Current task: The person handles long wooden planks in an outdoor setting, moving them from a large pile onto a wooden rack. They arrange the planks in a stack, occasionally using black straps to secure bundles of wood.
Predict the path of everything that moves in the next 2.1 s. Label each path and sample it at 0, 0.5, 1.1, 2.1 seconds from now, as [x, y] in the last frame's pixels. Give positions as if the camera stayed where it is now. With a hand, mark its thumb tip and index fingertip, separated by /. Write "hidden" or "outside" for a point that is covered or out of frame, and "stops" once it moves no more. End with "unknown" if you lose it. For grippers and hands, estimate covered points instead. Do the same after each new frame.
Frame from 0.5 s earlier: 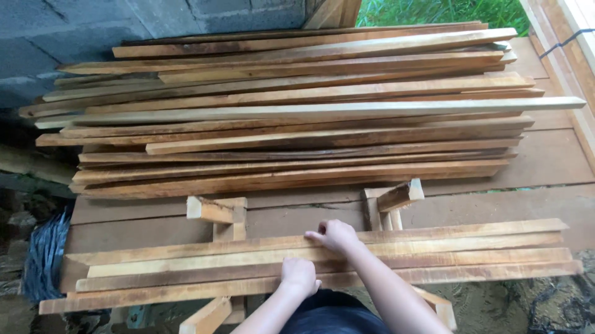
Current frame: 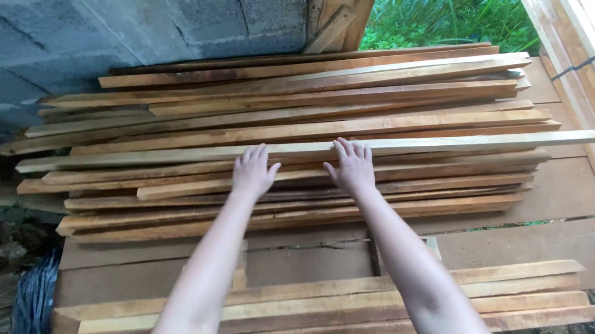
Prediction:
long pale wooden plank: [311, 149] [301, 161] [322, 304] [320, 316]
left hand: [278, 163]/[266, 145] [266, 173]/[260, 156] [271, 329]/[269, 315] outside/[287, 309]
right hand: [326, 165]/[337, 141] [337, 170]/[341, 151] [370, 319]/[368, 291] [337, 325]/[345, 306]

